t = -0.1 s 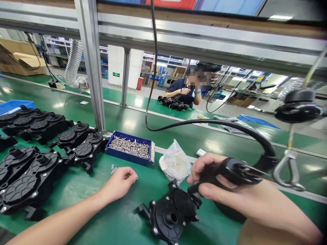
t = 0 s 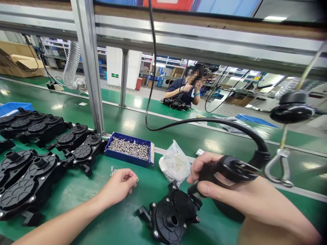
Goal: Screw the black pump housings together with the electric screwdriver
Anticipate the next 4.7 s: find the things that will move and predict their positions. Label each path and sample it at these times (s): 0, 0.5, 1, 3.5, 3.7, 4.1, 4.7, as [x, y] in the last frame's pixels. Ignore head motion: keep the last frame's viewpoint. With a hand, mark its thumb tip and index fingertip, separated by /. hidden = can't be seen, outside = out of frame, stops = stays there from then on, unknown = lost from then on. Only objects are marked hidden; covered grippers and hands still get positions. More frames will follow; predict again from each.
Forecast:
black electric screwdriver: [222, 176] [211, 172] [200, 168] hidden hidden [174, 164] [162, 163]
black pump housing: [172, 214] [172, 214] [172, 214] [172, 214] [172, 214] [172, 214] [153, 197]
small silver nut: [137, 180] hidden hidden hidden hidden [136, 189] [137, 189]
left hand: [139, 177]/[136, 183] [135, 241]/[138, 234] [121, 189]/[123, 193] unknown

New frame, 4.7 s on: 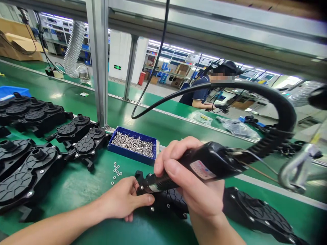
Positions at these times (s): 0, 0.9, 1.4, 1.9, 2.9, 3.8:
black electric screwdriver: [190, 168] [178, 167] [181, 165] [181, 167] [179, 167] [254, 165]
black pump housing: [166, 201] [164, 203] [165, 218] stops
left hand: [155, 198]/[142, 197] [154, 203]/[141, 197] [107, 162]/[113, 163] [110, 167]/[114, 171] [131, 177]/[131, 177] [147, 190]/[141, 191]
right hand: [166, 162]/[175, 160] [153, 163]/[164, 165] [151, 164]/[165, 166] [145, 166]/[157, 168] [153, 168]/[161, 163] [241, 150]/[239, 152]

